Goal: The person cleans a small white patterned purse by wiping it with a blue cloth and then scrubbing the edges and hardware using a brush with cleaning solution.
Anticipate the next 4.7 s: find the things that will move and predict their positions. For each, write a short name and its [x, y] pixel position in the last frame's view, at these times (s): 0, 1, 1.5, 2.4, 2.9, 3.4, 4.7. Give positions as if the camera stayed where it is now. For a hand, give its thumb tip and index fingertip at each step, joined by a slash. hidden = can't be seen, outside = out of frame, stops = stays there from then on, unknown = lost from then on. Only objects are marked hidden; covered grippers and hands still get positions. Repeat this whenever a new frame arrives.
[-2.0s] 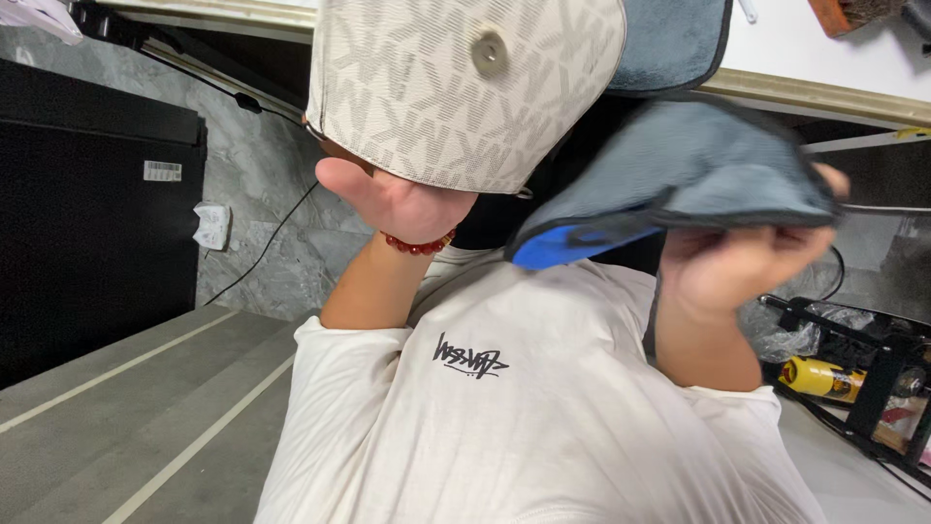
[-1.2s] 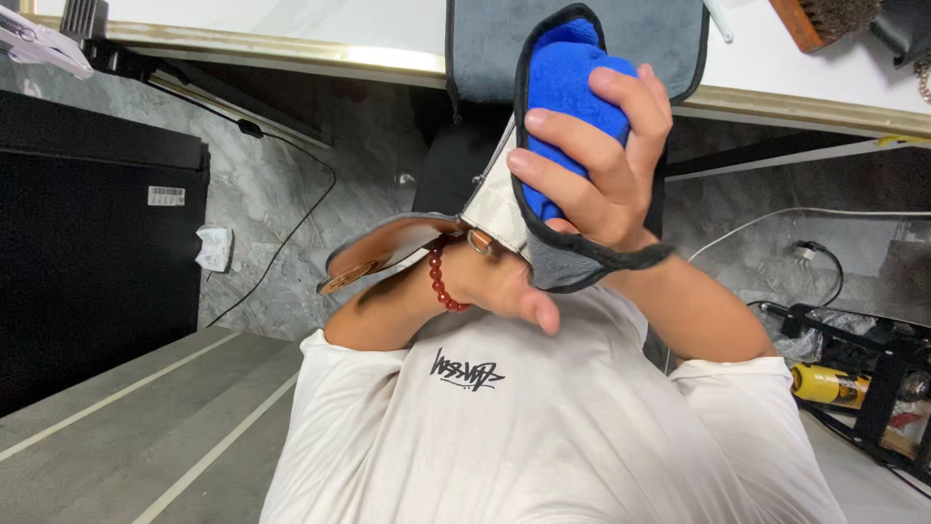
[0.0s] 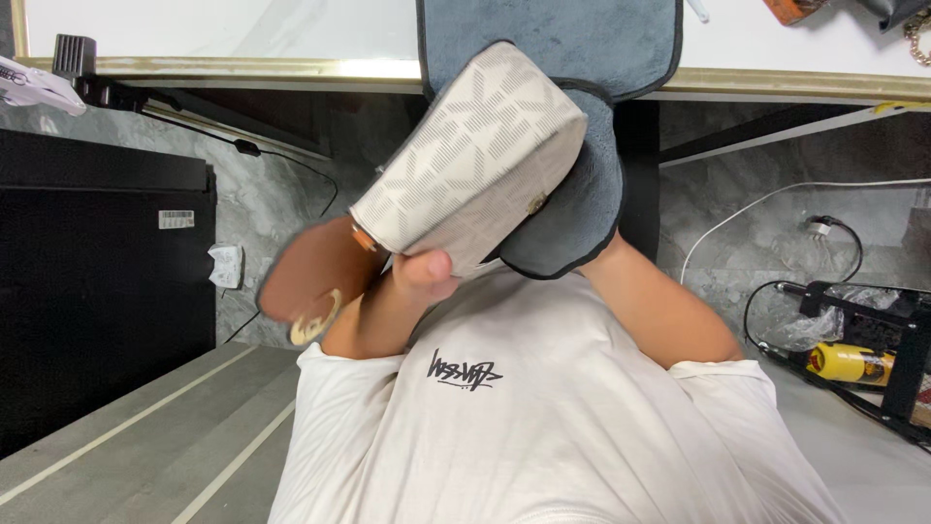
white patterned MK purse: [473, 160] [451, 106] [423, 132] [525, 143] [564, 125] [526, 157] [521, 152]
blue and grey cloth: [582, 189] [515, 261] [837, 177] hidden hidden hidden hidden
left hand: [451, 271]/[457, 186] [331, 122]/[428, 56] [269, 157]/[379, 100] [438, 133]/[484, 102] [453, 207]/[450, 103] [475, 208]/[419, 89] [411, 141]/[445, 92]
right hand: [518, 161]/[500, 141] [504, 283]/[501, 259] [929, 153]/outside [572, 196]/[578, 96] [594, 192]/[583, 118] [586, 214]/[594, 143] [606, 198]/[601, 122]

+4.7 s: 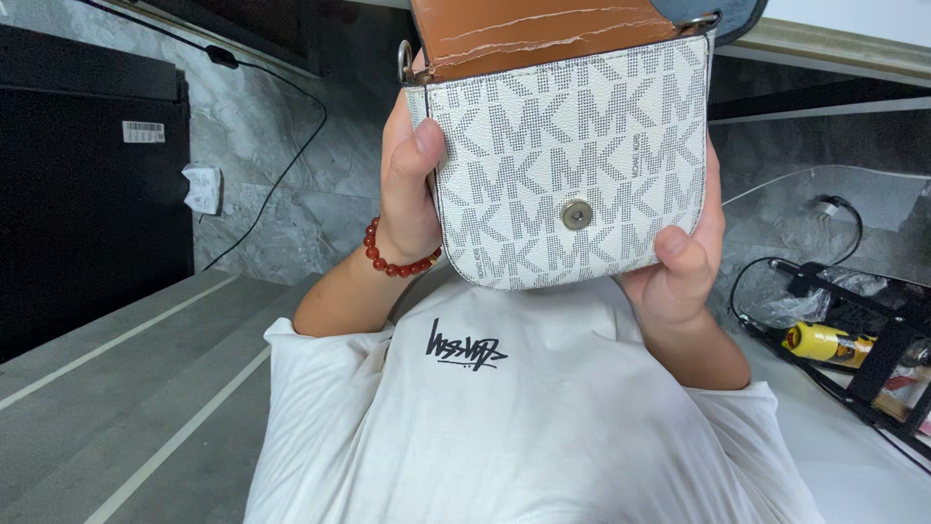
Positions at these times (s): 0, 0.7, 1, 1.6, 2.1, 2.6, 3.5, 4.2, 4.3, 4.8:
white patterned MK purse: [567, 153] [566, 154] [576, 162] [604, 188] [592, 208] [564, 172] [564, 192] [586, 132] [587, 88] outside
left hand: [428, 133]/[475, 56] [425, 156]/[459, 49] [435, 176]/[471, 59] [563, 226]/[470, 55] [554, 257]/[487, 80] [430, 229]/[449, 137] [407, 100]/[431, 99] [430, 71]/[469, 13] [409, 22]/outside outside
right hand: [669, 233]/[671, 114] [670, 199]/[654, 110] [679, 196]/[649, 111] [660, 147]/[584, 130] [652, 177]/[592, 137] [635, 227]/[649, 158] [661, 293]/[740, 147] [789, 90]/outside outside outside

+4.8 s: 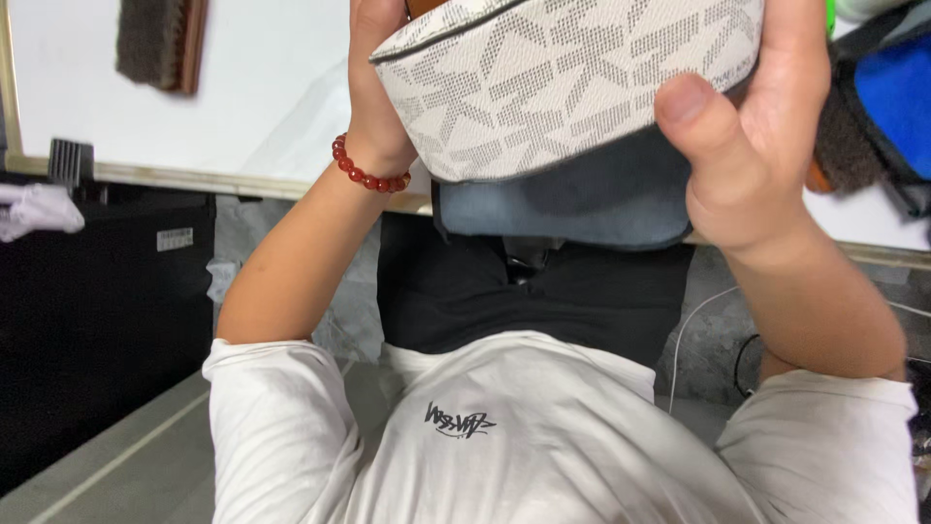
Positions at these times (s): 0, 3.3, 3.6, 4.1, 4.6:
white patterned MK purse: [567, 80] [511, 38] [519, 34] [525, 29] [548, 41]
left hand: [381, 4]/outside outside/[413, 4] [436, 30]/[413, 18] outside outside
right hand: [696, 102]/outside outside [617, 118]/outside [609, 117]/outside [628, 138]/[720, 14]

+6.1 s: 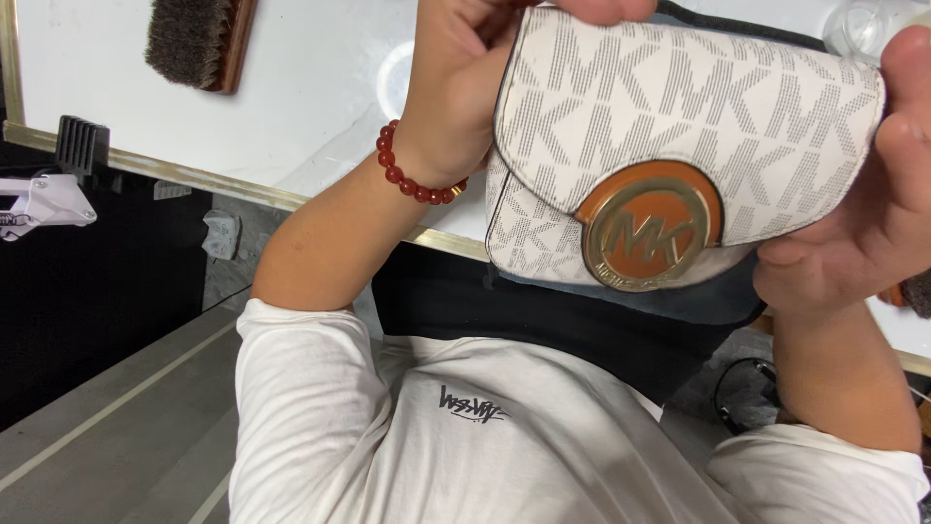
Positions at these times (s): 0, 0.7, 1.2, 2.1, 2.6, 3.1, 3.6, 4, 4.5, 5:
white patterned MK purse: [676, 153] [682, 158] [678, 144] [696, 124] [712, 127] [710, 141] [713, 137] [715, 132] [581, 184] [577, 202]
left hand: [575, 45]/[605, 34] [562, 25]/[582, 41] [548, 28]/[586, 41] [544, 17]/[591, 17] [551, 19]/[611, 25] [544, 156]/[601, 21] [557, 180]/[605, 19] [564, 145]/outside [526, 67]/[610, 8] [572, 134]/[638, 81]
right hand: [751, 241]/[888, 134] [808, 185]/[806, 96] [809, 223]/[878, 70] [811, 144]/outside [809, 144]/outside [856, 170]/[847, 80] [876, 176]/[806, 86] [849, 180]/[810, 91] outside [922, 111]/[909, 107]

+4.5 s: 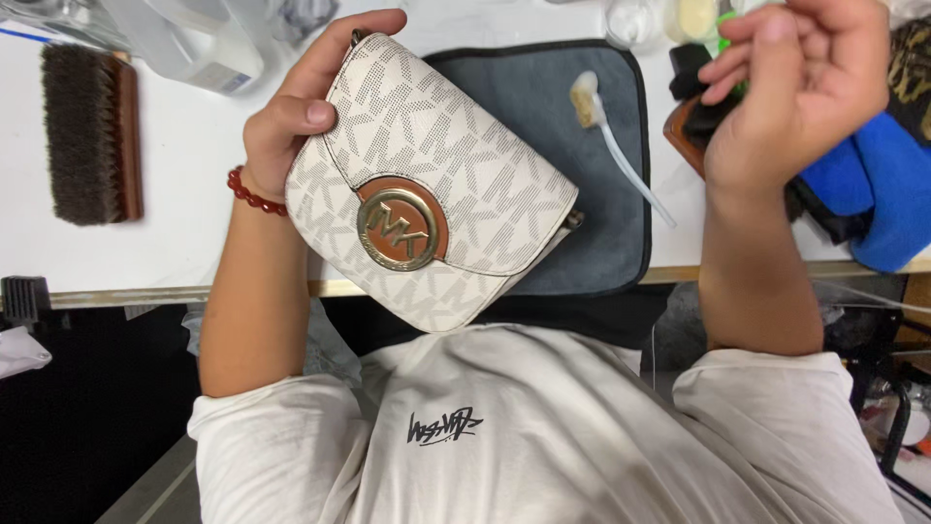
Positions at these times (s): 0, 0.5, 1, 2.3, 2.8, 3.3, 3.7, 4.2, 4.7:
white patterned MK purse: [429, 186] [433, 204] [432, 226] [430, 227] [432, 229] [430, 229] [427, 227] [432, 224] [433, 233]
white cotton swab: hidden hidden hidden hidden hidden outside [592, 39] [613, 20] outside
left hand: [314, 103]/[383, 19] [395, 145]/[443, 74] [424, 145]/[463, 107] [424, 150]/[461, 114] [427, 148]/[459, 114] [426, 144]/[457, 113] [426, 146]/[455, 114] [428, 146]/[462, 111] [427, 152]/[462, 117]
right hand: [797, 13]/[794, 0] [722, 6]/[711, 5] [645, 20]/outside unknown

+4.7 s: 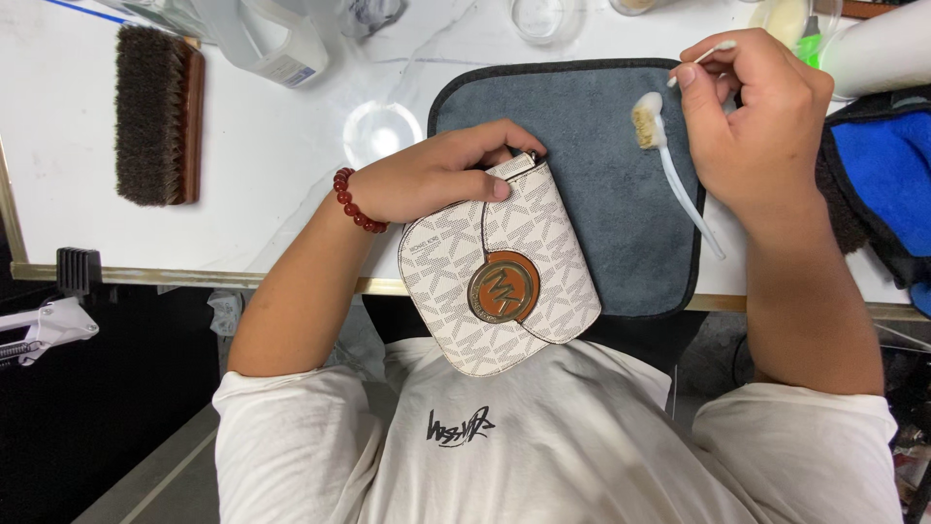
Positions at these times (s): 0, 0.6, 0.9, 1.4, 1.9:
white cotton swab: [701, 61] [666, 46] stops
left hand: [505, 193]/[539, 159] [477, 200]/[540, 153] [481, 202]/[541, 154] [477, 189]/[522, 150] [488, 183]/[532, 163]
right hand: [695, 70]/[693, 67] [713, 81]/[712, 64] [705, 92]/[704, 86] [776, 72]/[786, 73] [644, 145]/[672, 142]

